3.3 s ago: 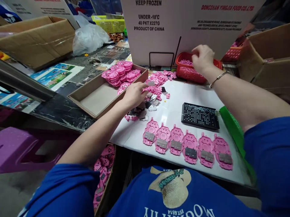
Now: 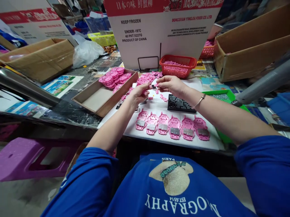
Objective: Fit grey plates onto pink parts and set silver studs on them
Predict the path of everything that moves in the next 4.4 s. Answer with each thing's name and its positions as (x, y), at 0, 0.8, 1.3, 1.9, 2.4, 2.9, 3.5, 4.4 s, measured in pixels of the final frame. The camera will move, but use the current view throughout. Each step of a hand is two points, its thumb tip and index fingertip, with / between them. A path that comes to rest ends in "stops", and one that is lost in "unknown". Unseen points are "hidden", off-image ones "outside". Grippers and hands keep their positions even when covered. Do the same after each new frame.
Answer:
small pink plastic clip: hidden hidden (204, 121) (203, 121) (200, 119) (198, 118) (198, 118) hidden
left hand: (150, 83)/(150, 83) (199, 119)/(192, 119) (209, 124)/(201, 125) (207, 123)/(198, 126) (201, 136)/(204, 135) (200, 133)/(201, 133) (202, 134)/(202, 138) (192, 124)/(192, 112)
right hand: (157, 85)/(158, 82) (201, 120)/(201, 115) (206, 117)/(207, 124) (208, 125)/(203, 123) (203, 120)/(202, 120) (200, 119)/(199, 120) (199, 118)/(202, 122) (192, 123)/(189, 122)

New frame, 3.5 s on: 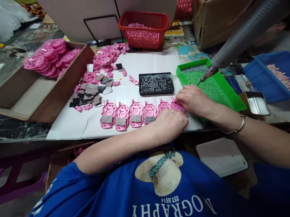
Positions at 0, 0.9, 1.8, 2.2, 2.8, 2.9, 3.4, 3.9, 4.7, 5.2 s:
left hand: (179, 118)/(180, 122) (164, 112)/(165, 95) (167, 101)/(160, 104) (161, 111)/(163, 105) (160, 124)/(163, 122) (160, 123)/(163, 123) (160, 122)/(166, 121) (155, 119)/(153, 91) (143, 109)/(147, 110) (143, 126)/(149, 124)
right hand: (177, 99)/(180, 104) (164, 111)/(160, 110) (161, 107)/(162, 104) (168, 101)/(165, 101) (165, 104)/(166, 106) (165, 104)/(166, 106) (165, 104)/(167, 107) (149, 113)/(145, 112) (151, 109)/(147, 108) (151, 106)/(151, 107)

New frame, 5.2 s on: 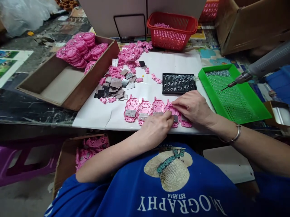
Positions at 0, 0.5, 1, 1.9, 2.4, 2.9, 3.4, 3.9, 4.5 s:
left hand: (165, 123)/(170, 122) (165, 123)/(169, 124) (168, 115)/(166, 89) (162, 103)/(160, 107) (159, 104)/(158, 107) (158, 114)/(159, 113) (156, 120)/(158, 122) (156, 119)/(159, 122) (144, 93)/(152, 92)
right hand: (173, 105)/(173, 106) (172, 104)/(175, 109) (161, 113)/(159, 111) (157, 112)/(160, 104) (160, 104)/(159, 102) (162, 102)/(161, 101) (158, 102)/(159, 103) (161, 102)/(162, 106) (142, 116)/(146, 112)

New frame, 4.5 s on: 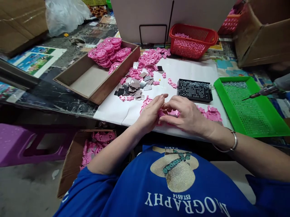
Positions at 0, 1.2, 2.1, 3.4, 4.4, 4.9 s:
left hand: (166, 95)/(170, 95) (165, 101)/(162, 111) (155, 106)/(157, 101) (164, 120)/(167, 115) (154, 102)/(157, 111) (156, 106)/(155, 115)
right hand: (160, 116)/(163, 112) (166, 104)/(160, 103) (164, 106)/(164, 105) (162, 107)/(163, 109) (160, 108)/(159, 104) (158, 108)/(160, 105)

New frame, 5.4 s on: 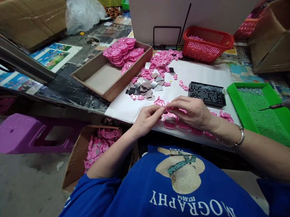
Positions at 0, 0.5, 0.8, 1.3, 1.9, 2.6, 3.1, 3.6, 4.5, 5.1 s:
grey electric screwdriver: (285, 104) (285, 104) (285, 104) (285, 104) (285, 104) (285, 104) (285, 104) outside outside outside
small pink plastic clip: (167, 107) (159, 101) stops
left hand: (166, 108)/(164, 118) (161, 117)/(157, 114) (162, 117)/(158, 115) (162, 117)/(158, 115) (161, 117)/(157, 115) (161, 117)/(158, 115) (159, 86)/(167, 82) (198, 105)/(200, 102) (224, 135)/(228, 127) (223, 135)/(230, 127)
right hand: (171, 110)/(166, 108) (161, 102)/(161, 101) stops

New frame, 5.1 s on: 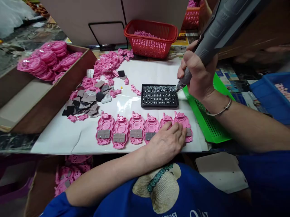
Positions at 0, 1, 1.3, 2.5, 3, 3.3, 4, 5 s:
grey electric screwdriver: (214, 36) (245, 79) (246, 80) (218, 41) (218, 39) (247, 49) (252, 81) (235, 51)
left hand: (180, 140)/(186, 128) (181, 139)/(186, 128) (181, 138)/(186, 128) (181, 138)/(186, 128) (181, 138)/(186, 128) (180, 138)/(185, 128) (182, 138)/(185, 129) (165, 142)/(169, 132)
right hand: (183, 53)/(188, 52) (210, 87)/(210, 72) (207, 91)/(209, 77) (184, 57)/(193, 50) (184, 56)/(190, 53) (210, 56)/(216, 49) (201, 98)/(202, 90) (198, 63)/(205, 53)

